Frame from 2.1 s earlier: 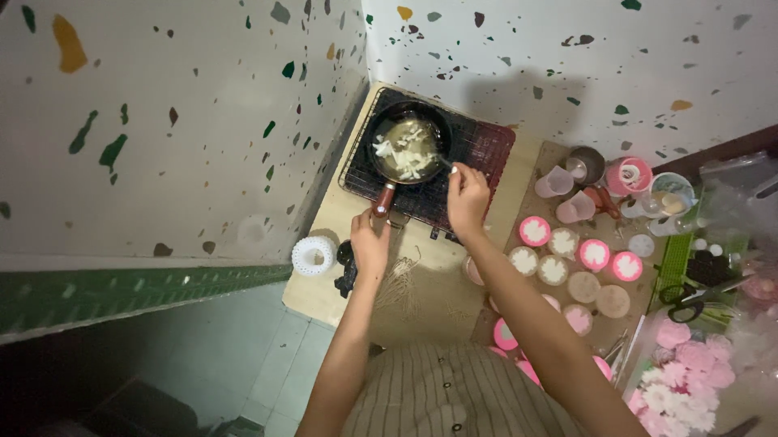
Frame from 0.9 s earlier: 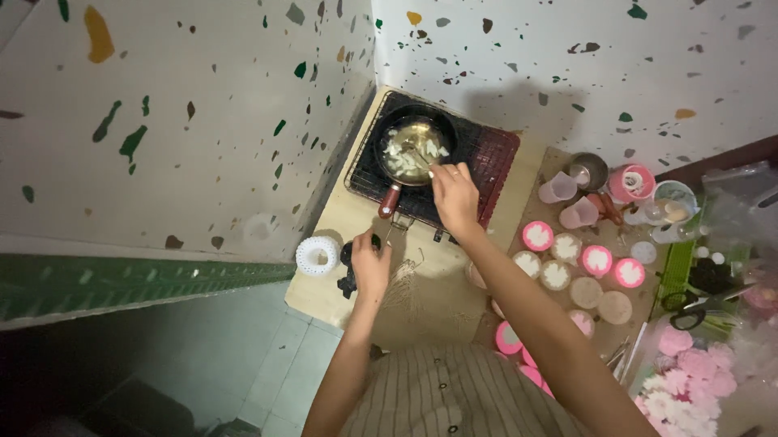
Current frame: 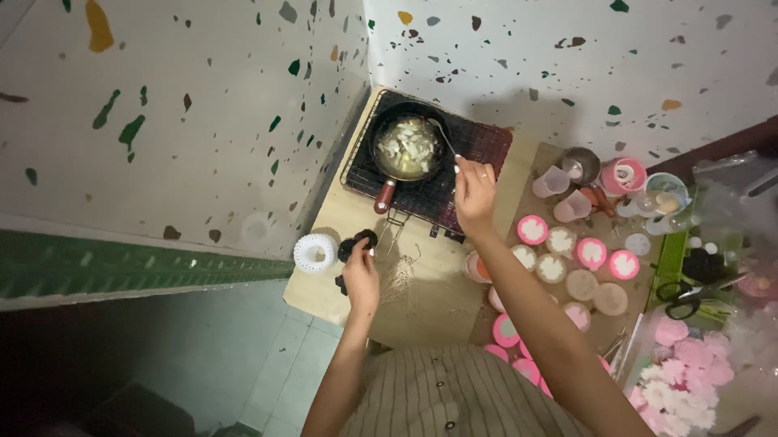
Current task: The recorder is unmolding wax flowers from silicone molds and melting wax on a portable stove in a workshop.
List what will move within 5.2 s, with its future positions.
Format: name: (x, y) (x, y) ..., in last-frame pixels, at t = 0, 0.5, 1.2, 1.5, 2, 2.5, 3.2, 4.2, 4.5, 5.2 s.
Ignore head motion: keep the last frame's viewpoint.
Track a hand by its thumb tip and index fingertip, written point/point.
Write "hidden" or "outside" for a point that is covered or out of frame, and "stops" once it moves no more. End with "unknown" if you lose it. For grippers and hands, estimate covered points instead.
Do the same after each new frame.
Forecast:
metal spoon: (446, 140) (454, 169) (463, 163) (428, 139) (408, 168) (443, 142) (441, 168) (515, 286) stops
bright pink silicone flower mold: (603, 364) (603, 364) (603, 364) (603, 364) (603, 364) (603, 364) (603, 364) (603, 364) (598, 375) (621, 410)
pale pink wax flower: hidden hidden hidden hidden hidden hidden hidden (602, 384) (606, 378) (646, 423)
left hand: (367, 252)/(365, 238) (385, 267)/(383, 274) (390, 291)/(388, 293) (371, 307)/(371, 308) (371, 305)/(370, 304) (368, 310)/(368, 307) (379, 316)/(379, 315) (435, 318)/(440, 304) (458, 316)/(455, 322) (554, 363)/(555, 363)
right hand: (460, 171)/(459, 157) (470, 199)/(467, 186) (491, 172)/(483, 168) (444, 140)/(445, 136) (425, 165)/(425, 163) (459, 150)/(459, 146) (450, 194)/(446, 178) (522, 334)/(530, 320) (583, 388)/(605, 387) (599, 430)/(637, 381)

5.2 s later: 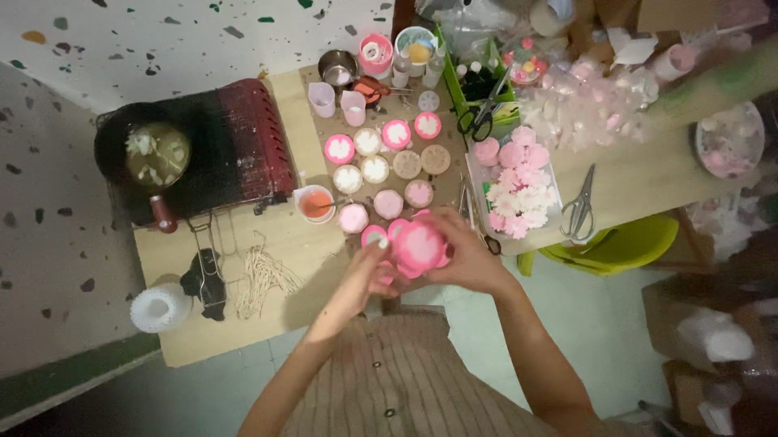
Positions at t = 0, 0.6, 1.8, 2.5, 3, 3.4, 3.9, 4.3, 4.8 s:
bright pink silicone flower mold: (419, 246) (380, 258) (363, 250) (355, 245) (361, 235) (366, 222) (364, 231) (362, 229) (360, 220)
pale pink wax flower: (421, 245) (380, 255) (366, 245) (359, 242) (365, 232) (368, 219) (369, 229) (365, 228) (364, 220)
left hand: (376, 247)/(384, 245) (392, 260)/(394, 244) (366, 241)/(376, 223) (358, 233)/(370, 214) (371, 221)/(378, 214) (375, 212)/(383, 208) (365, 214)/(382, 209) (372, 208)/(374, 204) (365, 201)/(372, 193)
right hand: (424, 272)/(423, 215) (396, 237)/(389, 245) (397, 249)/(389, 246) (388, 253)/(385, 256) (387, 237)/(389, 243) (388, 225)/(386, 225) (390, 248)/(382, 242) (387, 233)/(385, 228) (390, 227)/(385, 218)

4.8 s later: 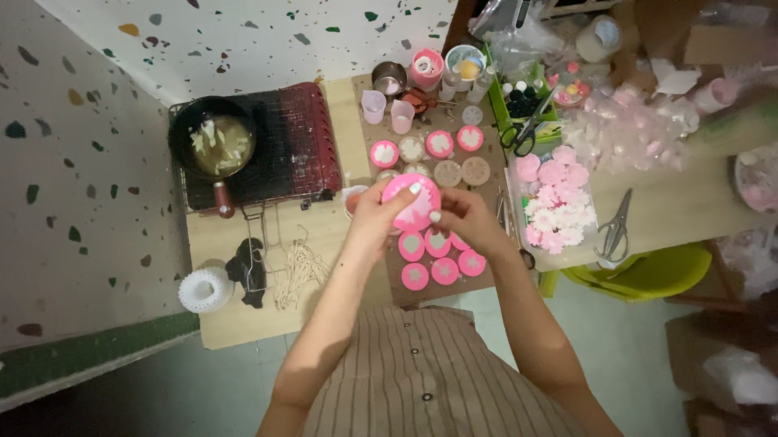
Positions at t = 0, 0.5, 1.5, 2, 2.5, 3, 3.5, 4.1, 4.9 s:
bright pink silicone flower mold: (411, 202) (413, 208) (415, 206) (410, 212) (410, 212) (419, 205) (425, 210) (422, 197) (432, 208)
pale pink wax flower: (412, 204) (414, 209) (416, 208) (410, 215) (411, 215) (419, 207) (426, 211) (423, 199) (439, 212)
left hand: (412, 189)/(416, 184) (409, 191)/(418, 194) (405, 205)/(408, 199) (416, 219)/(417, 202) (413, 222)/(417, 202) (420, 218)/(416, 206) (423, 220)/(431, 201) (419, 202)/(418, 192) (412, 201)/(423, 200)
right hand: (431, 217)/(426, 209) (426, 233)/(422, 223) (435, 193)/(425, 187) (438, 199)/(430, 196) (434, 201)/(415, 197) (432, 199)/(431, 191) (449, 188)/(436, 188) (444, 205)/(452, 180) (428, 229)/(453, 191)

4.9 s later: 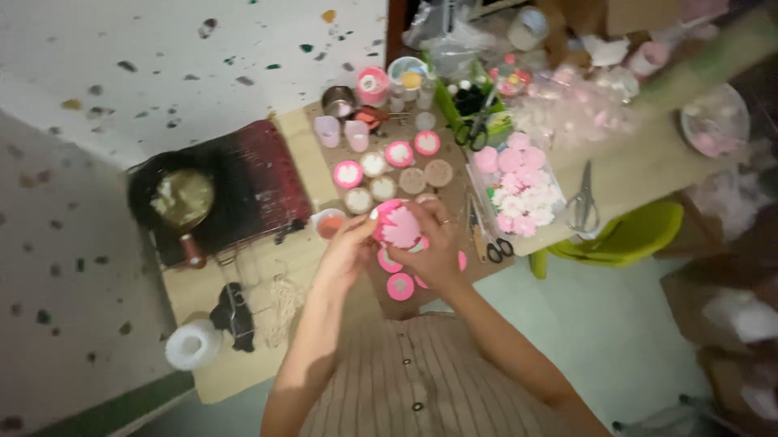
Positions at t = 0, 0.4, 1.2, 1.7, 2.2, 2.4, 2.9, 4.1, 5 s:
bright pink silicone flower mold: (393, 223) (395, 221) (317, 230) (210, 293) (229, 289) (243, 266) (342, 222) (471, 229) (479, 245)
pale pink wax flower: (400, 226) (429, 216) (517, 189) stops
short candle wick: hidden hidden hidden (335, 278) (315, 279) (306, 280) (356, 208) (489, 232) (506, 249)
left hand: (373, 220)/(384, 216) (373, 216)/(383, 216) (301, 240)/(304, 233) (193, 314)/(201, 311) (212, 310)/(210, 303) (224, 286)/(223, 274) (331, 234)/(324, 222) (454, 241)/(448, 214) (468, 248)/(467, 224)
right hand: (390, 245)/(405, 204) (414, 238)/(433, 197) (530, 187)/(532, 187) (349, 280)/(342, 275) (316, 287)/(316, 276) (305, 282)/(302, 276) (361, 236)/(365, 212) (486, 242)/(516, 225) (508, 260)/(514, 251)

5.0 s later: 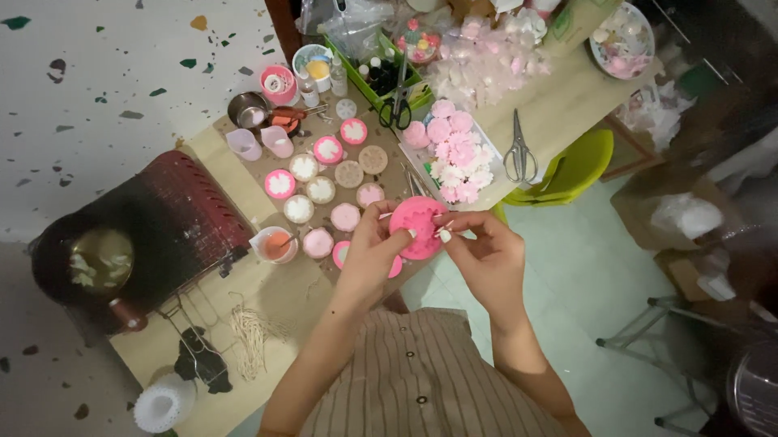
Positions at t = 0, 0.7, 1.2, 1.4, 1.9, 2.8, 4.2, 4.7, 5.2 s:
bright pink silicone flower mold: (418, 227) (424, 229) (424, 230) (426, 229) (428, 224) (424, 221) (415, 203) (391, 169) (391, 178)
left hand: (408, 232)/(403, 207) (421, 239)/(409, 211) (422, 242)/(407, 212) (425, 244)/(408, 213) (417, 235)/(401, 208) (422, 241)/(397, 209) (360, 223)/(369, 216) (274, 284)/(288, 286) (286, 272)/(304, 273)
right hand: (448, 236)/(451, 226) (441, 240)/(447, 231) (441, 239)/(448, 233) (439, 239)/(453, 228) (445, 239)/(448, 219) (431, 232)/(463, 213) (433, 214)/(433, 216) (400, 182)/(400, 183) (410, 187)/(411, 189)

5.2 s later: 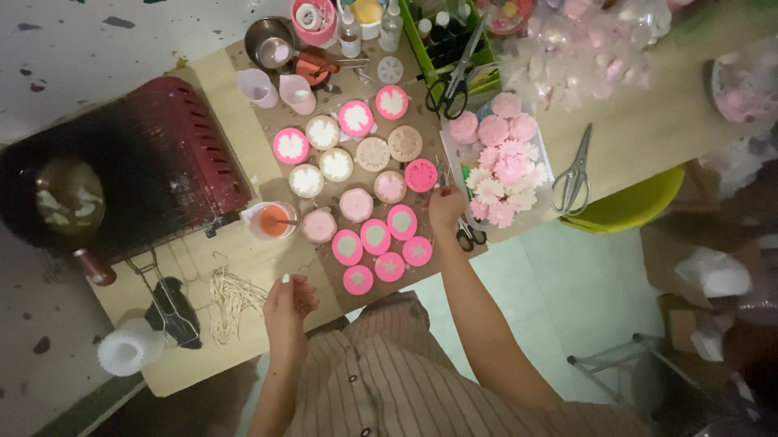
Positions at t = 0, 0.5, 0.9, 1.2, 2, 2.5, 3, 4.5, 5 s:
translucent beige silicone mold with pink wax: (389, 186) (394, 185) (420, 213) (484, 265) (555, 298) (570, 295) (539, 288) (541, 297) (552, 274)
left hand: (285, 278)/(304, 281) (294, 278)/(313, 279) (385, 247)/(384, 231) (506, 289)/(504, 264) (596, 345)/(586, 318) (601, 325)/(600, 312) (571, 323)/(566, 306) (577, 338)/(568, 313) (575, 298)/(571, 289)
right hand: (440, 188)/(440, 189) (392, 205)/(407, 175) (412, 238)/(440, 199) (518, 303)/(532, 266) (605, 339)/(587, 339) (645, 346)/(607, 331) (574, 339)/(571, 334) (574, 354)/(564, 329) (569, 333)/(565, 323)

